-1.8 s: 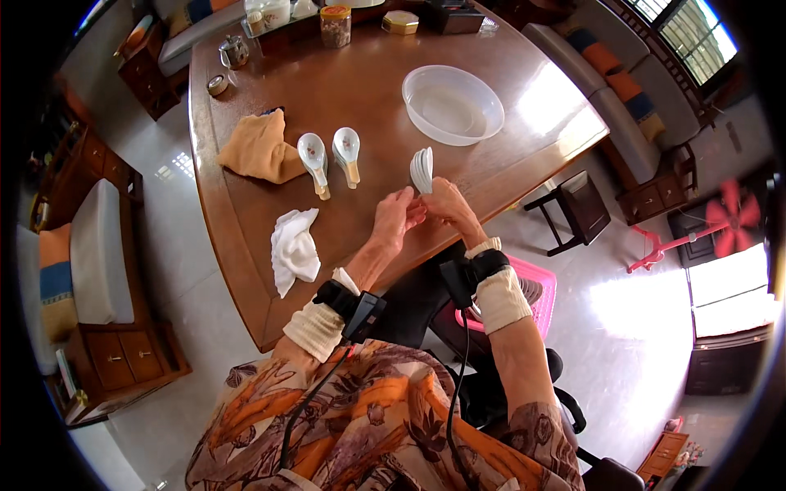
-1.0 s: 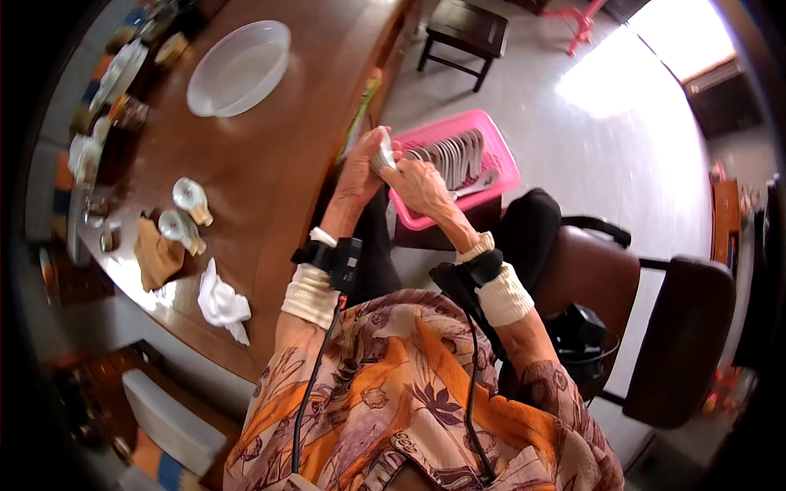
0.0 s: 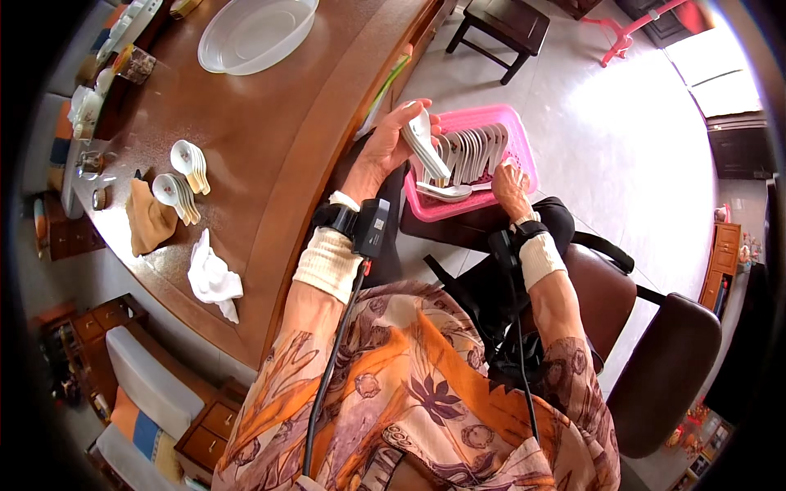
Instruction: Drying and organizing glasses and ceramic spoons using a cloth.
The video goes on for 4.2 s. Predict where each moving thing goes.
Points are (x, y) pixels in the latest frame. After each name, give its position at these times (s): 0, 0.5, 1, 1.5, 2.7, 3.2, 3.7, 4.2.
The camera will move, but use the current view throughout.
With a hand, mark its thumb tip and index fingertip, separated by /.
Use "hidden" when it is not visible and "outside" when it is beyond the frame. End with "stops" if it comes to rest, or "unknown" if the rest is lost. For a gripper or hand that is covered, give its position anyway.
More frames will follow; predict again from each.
white ceramic spoon: (511, 169) (481, 180) (490, 176) hidden hidden hidden hidden hidden
left hand: (417, 103)/(428, 104) (405, 107)/(415, 105) (414, 109)/(424, 102) (416, 110)/(424, 101) (429, 122)/(436, 108) (428, 115)/(434, 106) (417, 112)/(425, 103) (419, 116)/(425, 103)
right hand: (496, 174)/(500, 168) (468, 172)/(478, 172) (484, 185)/(479, 175) (461, 150)/(463, 149) (446, 165)/(450, 166) (516, 170)/(523, 167) (515, 174)/(522, 169) (483, 147)/(490, 153)

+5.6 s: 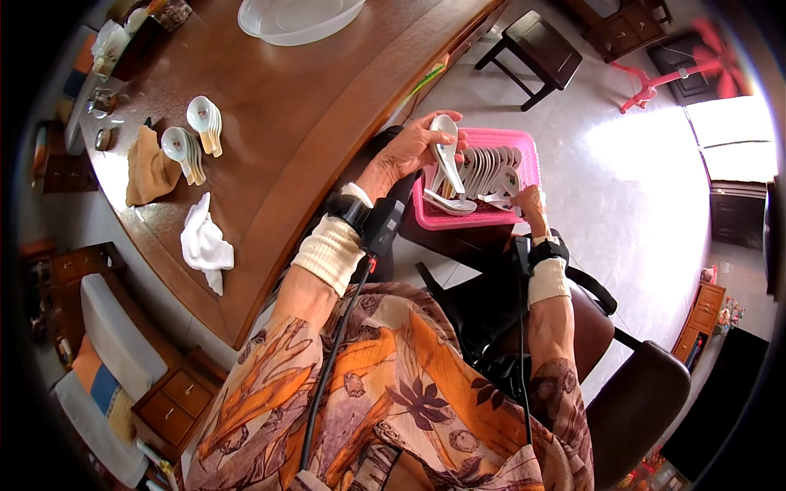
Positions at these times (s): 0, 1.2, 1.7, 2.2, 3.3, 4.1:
stack of white ceramic spoons: (446, 150) (437, 146) (436, 145) (435, 152) (435, 147) (430, 148)
white ceramic spoon: hidden hidden hidden (448, 147) (501, 189) hidden
right hand: (503, 193)/(512, 193) (503, 197)/(513, 193) (466, 159)/(466, 176) (455, 168)/(456, 174) (503, 192)/(505, 191) (452, 165)/(452, 178)

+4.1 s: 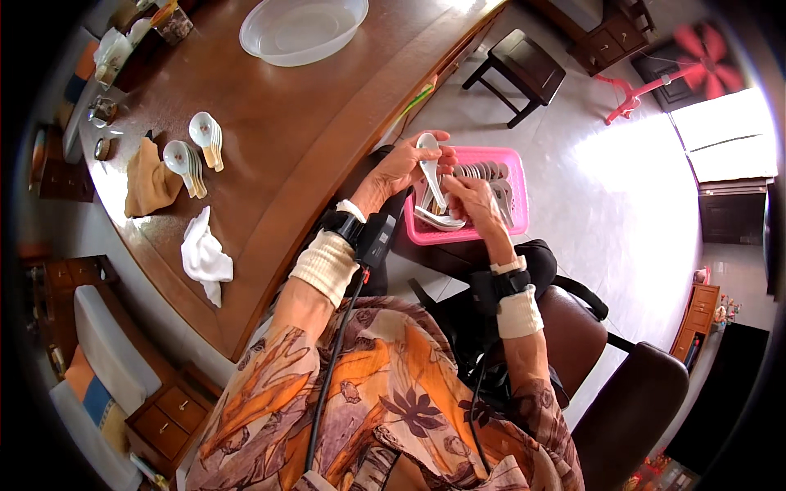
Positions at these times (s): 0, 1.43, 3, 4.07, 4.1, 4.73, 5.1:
stack of white ceramic spoons: (430, 166) (493, 204) hidden hidden hidden hidden hidden
stack of yellow-handled ceramic spoons: (206, 137) (206, 137) (206, 137) (218, 135) (223, 129) (356, 137) (434, 161)
left hand: (441, 150)/(449, 140) (447, 145)/(451, 136) (343, 127)/(351, 125) (259, 167)/(270, 162) (259, 163)/(273, 155) (316, 111)/(350, 102) (419, 126)/(432, 130)
right hand: (450, 183)/(450, 195) (494, 207)/(492, 199) (372, 137)/(376, 134) (243, 147)/(249, 141) (245, 143)/(250, 138) (371, 166)/(379, 163) (430, 177)/(440, 182)

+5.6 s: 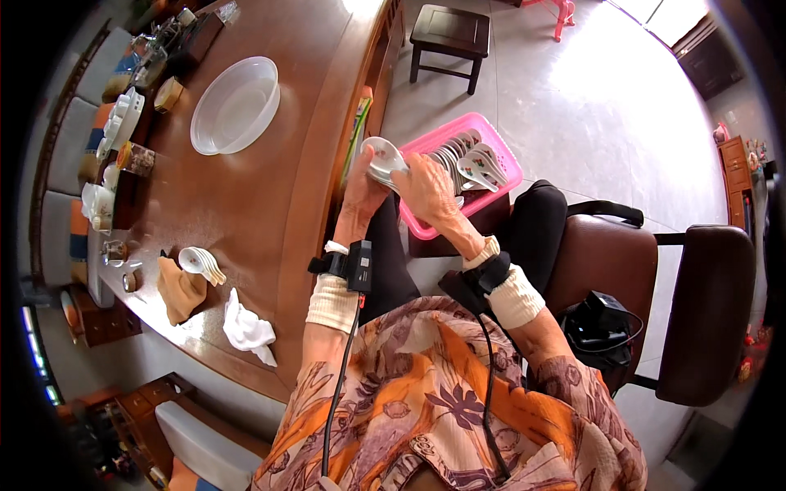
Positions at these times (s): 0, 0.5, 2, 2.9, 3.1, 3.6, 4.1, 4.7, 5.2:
yellow-handled ceramic spoon: hidden (447, 126) (465, 174) hidden hidden hidden hidden hidden hidden
yellow-handled ceramic spoon: hidden hidden hidden (395, 162) (406, 146) (455, 178) (451, 184) hidden hidden
left hand: (365, 145)/(384, 145) (372, 149)/(387, 142) (379, 149)/(391, 139) (393, 152)/(397, 141) (389, 152)/(395, 141) (384, 150)/(390, 140) (379, 150)/(385, 141) (383, 150)/(387, 139) (390, 155)/(392, 139)
right hand: (399, 172)/(408, 168) (462, 138)/(462, 141) (467, 176)/(474, 172) (412, 170)/(417, 171) (426, 154)/(429, 155) (464, 181)/(468, 179) (459, 187)/(463, 188) (413, 173)/(426, 179) (410, 173)/(419, 173)

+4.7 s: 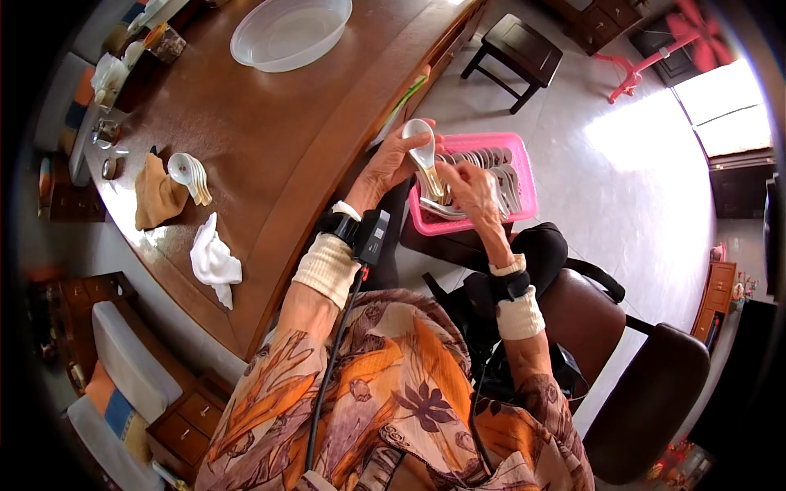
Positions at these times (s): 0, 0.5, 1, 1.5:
yellow-handled ceramic spoon: hidden (435, 148) (465, 188) (456, 196)
right hand: (446, 168)/(453, 179) (444, 166)/(450, 169) (471, 197)/(478, 198) (466, 203)/(471, 204)

